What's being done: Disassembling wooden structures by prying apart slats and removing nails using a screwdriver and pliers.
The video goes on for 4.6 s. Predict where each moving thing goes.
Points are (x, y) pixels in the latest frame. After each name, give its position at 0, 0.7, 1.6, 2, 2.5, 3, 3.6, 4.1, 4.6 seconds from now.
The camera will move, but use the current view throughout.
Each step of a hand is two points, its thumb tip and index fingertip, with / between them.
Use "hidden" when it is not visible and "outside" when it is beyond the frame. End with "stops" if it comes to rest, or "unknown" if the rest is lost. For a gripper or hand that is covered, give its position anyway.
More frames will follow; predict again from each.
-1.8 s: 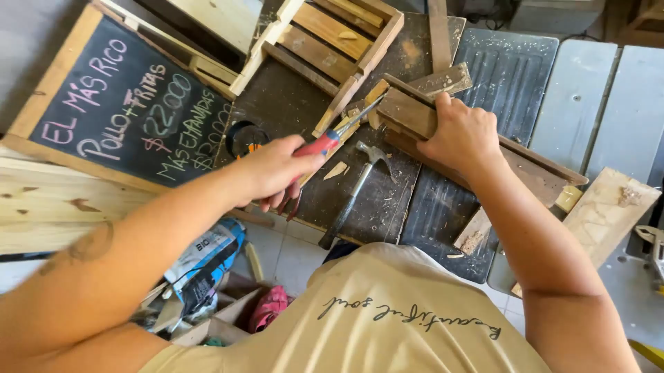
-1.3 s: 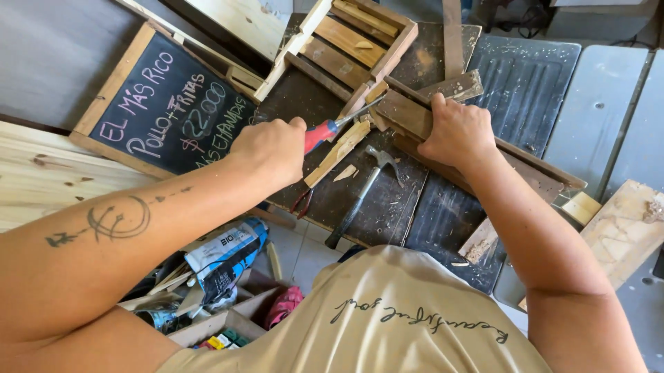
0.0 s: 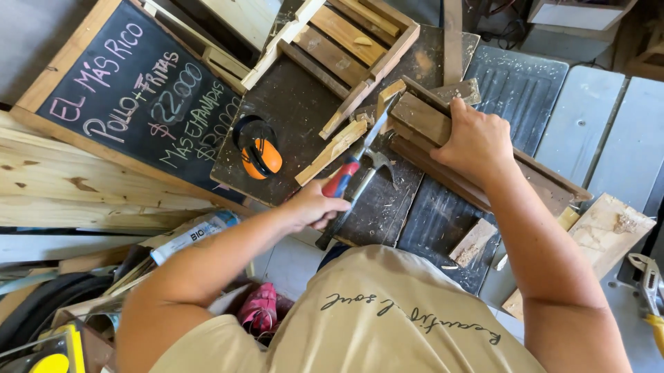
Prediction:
red-handled chisel: (356, 160) (381, 176) (388, 172) (354, 155) (336, 148) (333, 146) (354, 155) (356, 146) (379, 162)
left hand: (350, 209)/(341, 202) (399, 221)/(385, 218) (414, 214)/(397, 209) (344, 201)/(340, 191) (321, 186)/(316, 177) (315, 183)/(316, 171) (349, 195)/(342, 187) (345, 181)/(340, 171) (384, 197)/(371, 194)

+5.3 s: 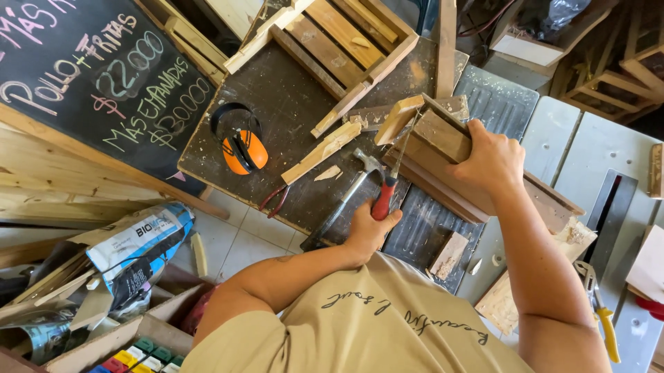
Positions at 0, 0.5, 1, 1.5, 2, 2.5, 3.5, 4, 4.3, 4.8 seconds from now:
red-handled chisel: (391, 179) (387, 177) (315, 132) (357, 76) (412, 96) hidden hidden (375, 49) (333, 138) (337, 152)
dark brown slatted wooden frame: (479, 171) (483, 166) (479, 166) (473, 174) (471, 171) (473, 181) (475, 178) (474, 174) (475, 177) (466, 188)
left hand: (399, 212)/(384, 217) (397, 216)/(382, 213) (300, 165)/(292, 139) (321, 83)/(334, 58) (416, 54)/(410, 37) (453, 97)/(447, 100) (417, 108)/(404, 93) (334, 100)/(324, 76) (325, 162)/(316, 152) (332, 179)/(325, 158)
right hand: (445, 168)/(469, 135) (450, 165)/(469, 132) (449, 171)/(474, 136) (447, 178)/(461, 148) (439, 175)/(457, 145) (439, 182)/(451, 147) (436, 183)/(454, 152) (440, 182)/(459, 147) (442, 188)/(462, 151) (440, 202)/(455, 164)

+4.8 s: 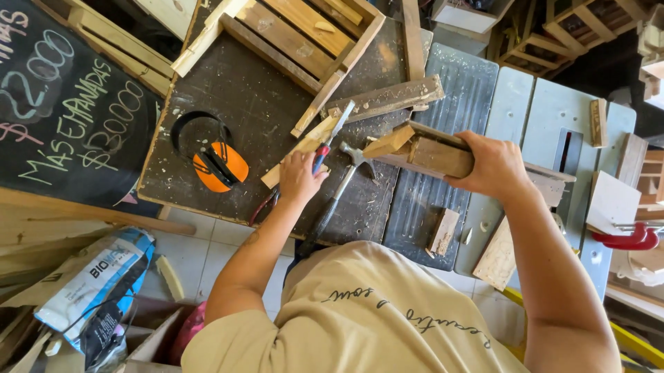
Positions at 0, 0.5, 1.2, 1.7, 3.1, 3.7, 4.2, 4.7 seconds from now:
red-handled chisel: (326, 146) (340, 118) stops
dark brown slatted wooden frame: (472, 166) (456, 195) (454, 201) (454, 199) (474, 149) stops
light pine end slat: (388, 143) (377, 179) (376, 182) (373, 181) (392, 123) stops
left hand: (324, 174)/(313, 154) (378, 177)/(386, 157) (371, 176)/(371, 162) (364, 178)/(366, 173) (372, 112)/(385, 139) (381, 121)/(384, 149) (376, 121)/(376, 153) (374, 129)/(377, 159)
right hand: (448, 182)/(457, 143) (431, 224)/(438, 183) (432, 227)/(437, 188) (429, 225)/(437, 189) (450, 167)/(461, 130) (448, 167)/(466, 134) stops

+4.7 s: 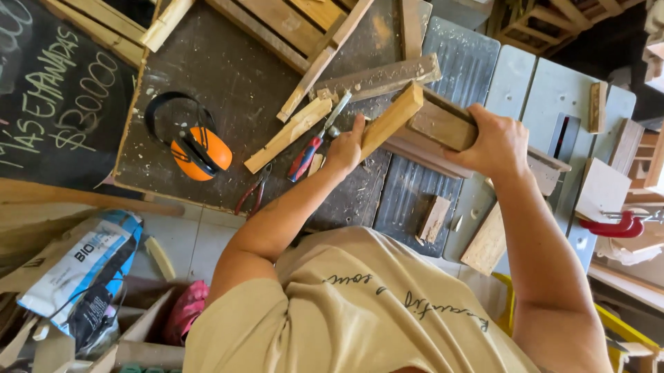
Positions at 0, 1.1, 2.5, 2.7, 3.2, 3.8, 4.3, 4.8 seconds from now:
dark brown slatted wooden frame: (475, 143) (471, 142) (467, 137) (467, 134) (468, 136) (475, 141) (476, 147) (477, 158)
light pine end slat: (391, 119) (378, 109) (383, 100) (384, 98) (388, 104) (381, 104) (392, 100) (366, 123)
left hand: (367, 117)/(370, 148) (366, 137)/(369, 117) (384, 120)/(375, 106) (385, 115)/(378, 102) (395, 111)/(382, 101) (377, 124)/(339, 127) (390, 132)/(332, 138) (367, 152)/(335, 148)
right hand: (442, 157)/(467, 122) (440, 157)/(465, 124) (443, 154)/(468, 124) (442, 155)/(468, 122) (444, 156)/(466, 123) (443, 155)/(471, 107) (439, 155)/(466, 121) (455, 172)/(484, 134)

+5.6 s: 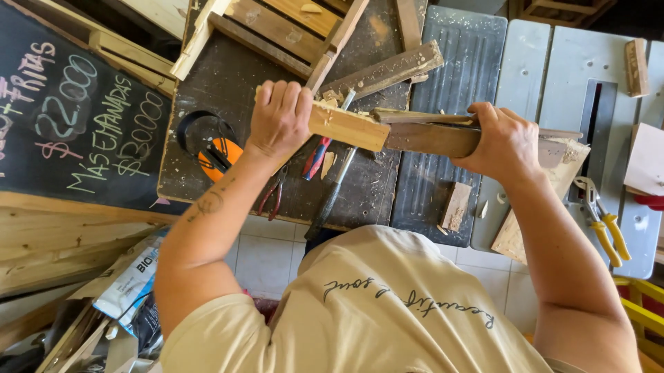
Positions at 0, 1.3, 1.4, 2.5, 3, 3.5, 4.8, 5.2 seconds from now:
dark brown slatted wooden frame: (472, 139) (484, 97) (481, 94) (484, 83) (483, 91) (477, 92) (474, 85) (476, 91)
light pine end slat: (334, 123) (367, 64) (363, 65) (393, 88) (372, 95) (343, 79) (351, 84) (339, 82)
left hand: (301, 94)/(303, 95) (326, 86)/(315, 23) (326, 97)/(304, 36) (358, 118)/(304, 59) (337, 126)/(306, 81) (324, 81)/(317, 56) (332, 108)/(324, 85) (316, 101)/(311, 82)
right hand: (456, 155)/(473, 110) (451, 114)/(478, 65) (444, 103)/(481, 57) (421, 104)/(472, 60) (429, 110)/(474, 71) (435, 116)/(470, 73) (395, 109)/(432, 72) (396, 107)/(432, 73)

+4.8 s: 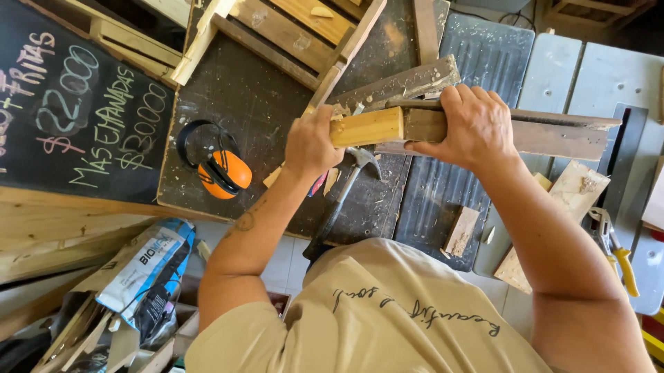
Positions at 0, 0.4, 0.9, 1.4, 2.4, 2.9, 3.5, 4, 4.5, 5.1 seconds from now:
red-handled chisel: (319, 181) (319, 181) (319, 181) (319, 181) (301, 180) (340, 183) (371, 185) (399, 156) (415, 161) (383, 148)
dark brown slatted wooden frame: (498, 132) (499, 136) (492, 137) (499, 137) (507, 147) (513, 159) (511, 159) (512, 153) (505, 150) (512, 143)
light pine end slat: (363, 127) (345, 125) (361, 112) (359, 108) (372, 122) stops
left hand: (341, 136)/(335, 114) (325, 131)/(321, 113) (338, 83)/(344, 66) (319, 97)/(320, 49) (268, 227)/(256, 189) (290, 219)/(274, 173) (325, 218)/(302, 173) (335, 183)/(315, 146) (335, 184)/(327, 158) (303, 158)/(305, 143)
right hand: (409, 146)/(452, 111) (410, 143)/(452, 112) (412, 150)/(453, 120) (410, 147)/(455, 120) (420, 151)/(450, 124) (427, 158)/(448, 137) (424, 162)/(445, 134) (435, 152)/(448, 127) (430, 151)/(439, 123) (440, 152)/(438, 124)

